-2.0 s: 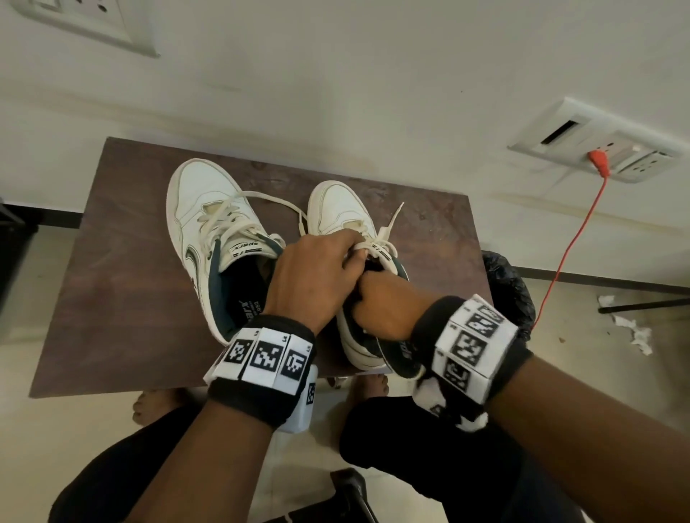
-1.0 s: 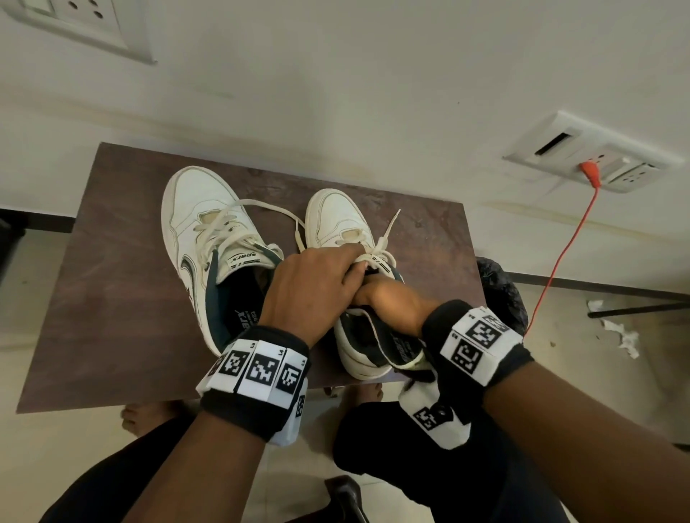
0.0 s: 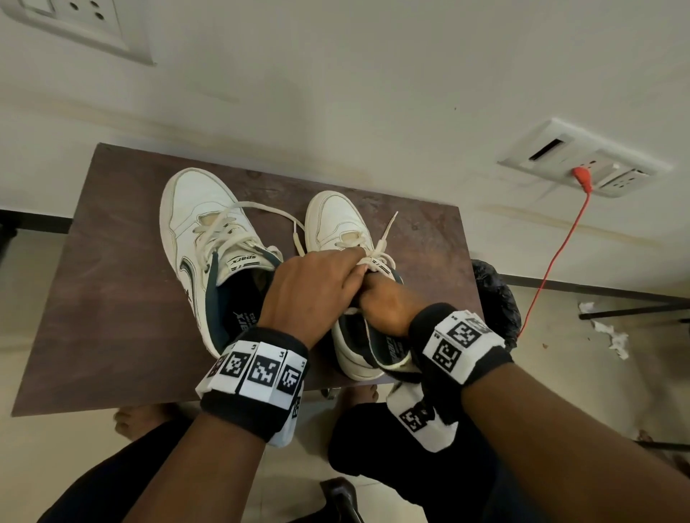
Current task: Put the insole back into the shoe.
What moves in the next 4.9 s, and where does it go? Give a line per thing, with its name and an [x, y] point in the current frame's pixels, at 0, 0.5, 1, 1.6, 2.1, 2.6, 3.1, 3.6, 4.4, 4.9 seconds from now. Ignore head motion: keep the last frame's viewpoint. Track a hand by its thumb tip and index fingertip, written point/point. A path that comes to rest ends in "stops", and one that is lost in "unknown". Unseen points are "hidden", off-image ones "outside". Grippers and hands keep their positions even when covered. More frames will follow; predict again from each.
white sneaker with green lining: [351, 276] [359, 279] [362, 279] [365, 281] [366, 281] [361, 272] stops
dark green insole: [388, 347] [360, 359] [357, 357] [356, 356] [361, 355] [380, 345] [374, 295] [383, 350] [377, 349] [361, 359]
right hand: [353, 292]/[338, 296] [339, 304]/[342, 282] [341, 294]/[343, 276] [342, 293]/[342, 280] [344, 291]/[347, 278] [347, 289]/[336, 286] [349, 335]/[363, 346] [345, 305]/[344, 318] [349, 292]/[346, 293] [353, 278]/[347, 276]

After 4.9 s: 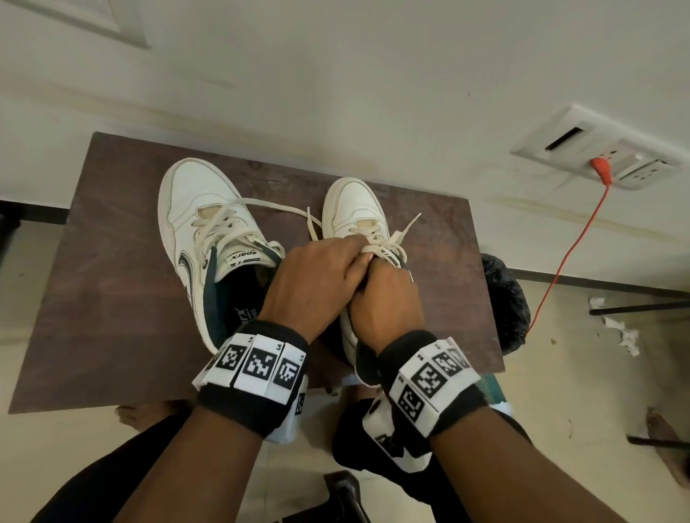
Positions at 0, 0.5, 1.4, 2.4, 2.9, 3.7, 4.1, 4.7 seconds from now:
dark green insole: [365, 358] [382, 351] [385, 325] [386, 317] [378, 306] [382, 315] [372, 320] hidden
left hand: [369, 255]/[367, 250] [368, 256]/[367, 251] [370, 258]/[368, 251] [372, 267]/[369, 258] [361, 267]/[365, 263] [372, 260]/[362, 262] [367, 260]/[359, 262] [358, 253]/[356, 255]
right hand: [358, 274]/[352, 272] [350, 289]/[344, 299] [362, 297]/[389, 303] [379, 270]/[399, 280] [388, 281]/[393, 288] [386, 280]/[398, 281] [371, 279]/[370, 287] [346, 293]/[350, 281]

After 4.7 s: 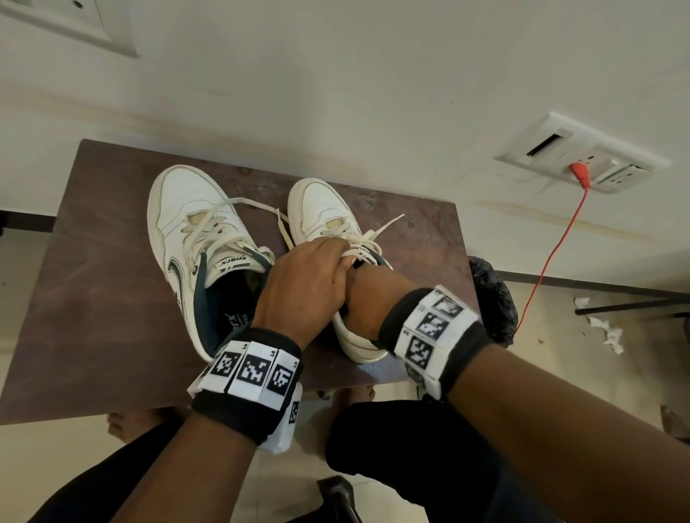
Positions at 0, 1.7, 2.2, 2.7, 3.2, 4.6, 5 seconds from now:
white sneaker with green lining: [343, 265] [346, 269] [353, 269] [348, 272] [349, 268] [361, 280] [357, 274]
dark green insole: hidden [367, 340] [366, 302] [364, 306] [365, 296] [373, 323] [373, 323]
left hand: [347, 257]/[346, 258] [355, 254]/[351, 251] [354, 263]/[352, 255] [353, 262]/[353, 252] [353, 262]/[353, 250] [354, 298]/[354, 264] [416, 364]/[393, 335]
right hand: [336, 296]/[341, 285] [341, 286]/[342, 292] [345, 339]/[354, 334] [376, 330]/[372, 336] [320, 343]/[363, 347] [387, 279]/[389, 271] [379, 278]/[372, 272]

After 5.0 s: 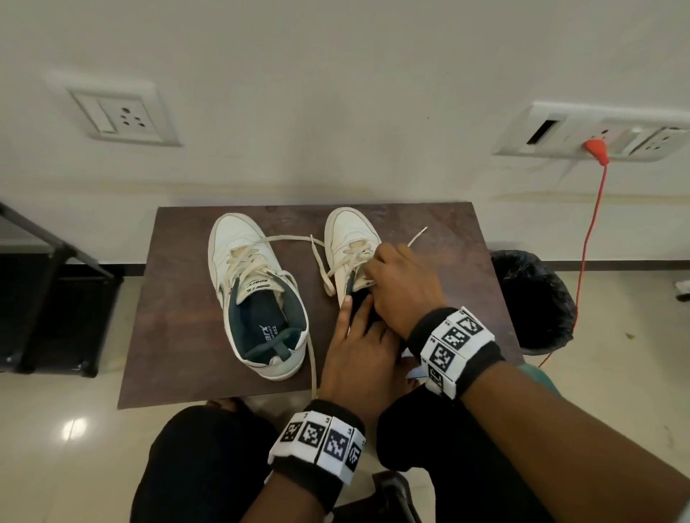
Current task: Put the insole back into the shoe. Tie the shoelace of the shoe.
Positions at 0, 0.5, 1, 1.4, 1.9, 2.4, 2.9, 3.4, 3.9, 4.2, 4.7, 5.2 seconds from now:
white sneaker with green lining: [361, 283] [367, 284] [366, 288] [371, 285] [371, 285] [379, 282] [378, 281] [376, 282] [381, 281] [383, 280] [381, 281] [374, 277]
cream shoelace: [357, 257] [357, 257] [357, 257] [370, 259] [369, 259] [380, 266] [379, 271] [385, 274] [394, 272] [397, 274] [386, 266] [381, 272]
left hand: [412, 357]/[398, 333] [407, 341]/[391, 351] [407, 341]/[396, 344] [335, 272]/[342, 246] [342, 249]/[348, 254] [290, 281]/[305, 265] [362, 272]/[357, 264] [375, 298]/[376, 288] [393, 275]/[386, 268] [389, 287]/[382, 293] [378, 267]/[372, 256] [348, 270]/[337, 288]
right hand: [377, 284]/[372, 279] [383, 249]/[373, 244] [378, 285]/[371, 287] [403, 252]/[392, 241] [397, 248]/[392, 251] [458, 264]/[451, 265] [410, 267]/[404, 260] [396, 287]/[392, 273] [406, 279]/[405, 275] [413, 281]/[411, 275] [406, 262]/[408, 266] [421, 263]/[428, 282]

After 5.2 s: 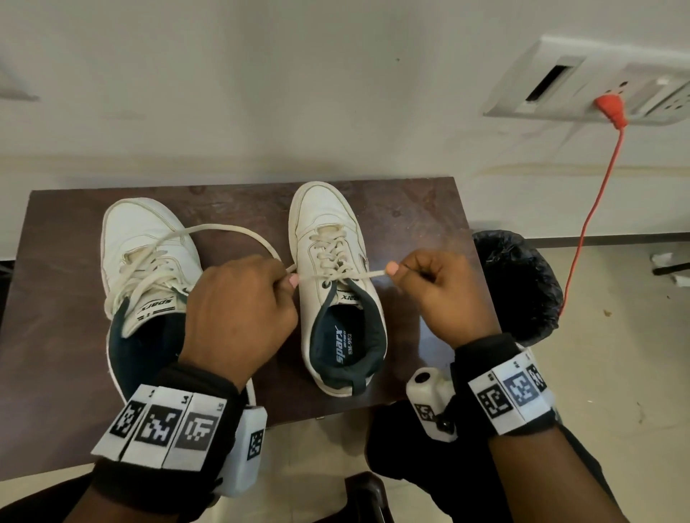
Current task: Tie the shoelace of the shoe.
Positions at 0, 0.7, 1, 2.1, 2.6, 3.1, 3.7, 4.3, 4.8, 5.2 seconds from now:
cream shoelace: [339, 276] [334, 232] [337, 225] [341, 224] [329, 234] [326, 244] [326, 246] [345, 244] [335, 240] [323, 241]
left hand: [292, 277]/[278, 302] [322, 227]/[343, 219] [326, 230]/[331, 212] [333, 207]/[356, 222] [321, 241]/[323, 205] [329, 256]/[310, 255] [324, 261]/[327, 228] [335, 234]/[325, 241] [335, 238]/[336, 214] [262, 224]/[234, 210]
right hand: [391, 263]/[400, 288] [348, 223]/[337, 201] [341, 231]/[339, 200] [346, 221]/[343, 228] [335, 240]/[336, 233] [337, 247]/[337, 235] [335, 249]/[337, 235] [362, 239]/[362, 239] [342, 251]/[348, 243] [370, 239]/[373, 244]

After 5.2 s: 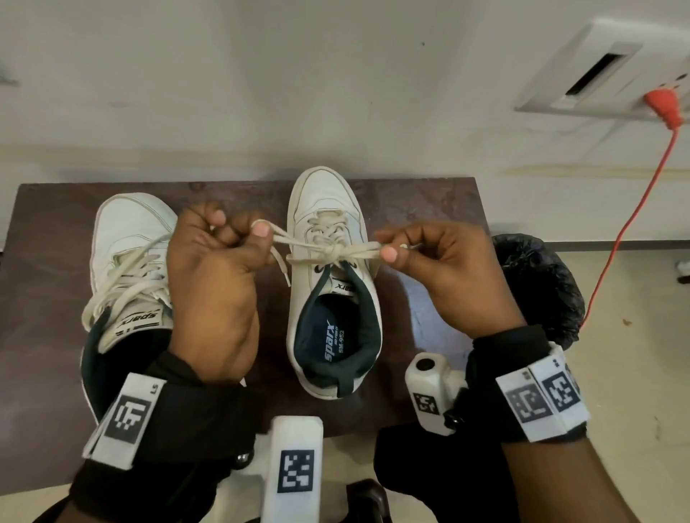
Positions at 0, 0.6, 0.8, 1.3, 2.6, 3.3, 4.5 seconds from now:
white sneaker with green lining: [333, 284] [333, 284] [333, 284] [360, 276] [351, 275] [352, 274] [344, 275]
cream shoelace: [331, 252] [326, 259] [330, 263] [354, 241] [349, 254] [354, 251] [341, 257]
left hand: [263, 231]/[231, 217] [289, 268]/[284, 217] [296, 266]/[304, 236] [317, 275]/[328, 242] [298, 248]/[314, 204] [322, 253]/[339, 232] [293, 254]/[292, 240]
right hand: [384, 249]/[387, 255] [357, 269]/[373, 270] [340, 306]/[361, 265] [388, 262]/[392, 250] [379, 245]/[377, 245] [375, 253]/[383, 234] [398, 238]/[390, 219]

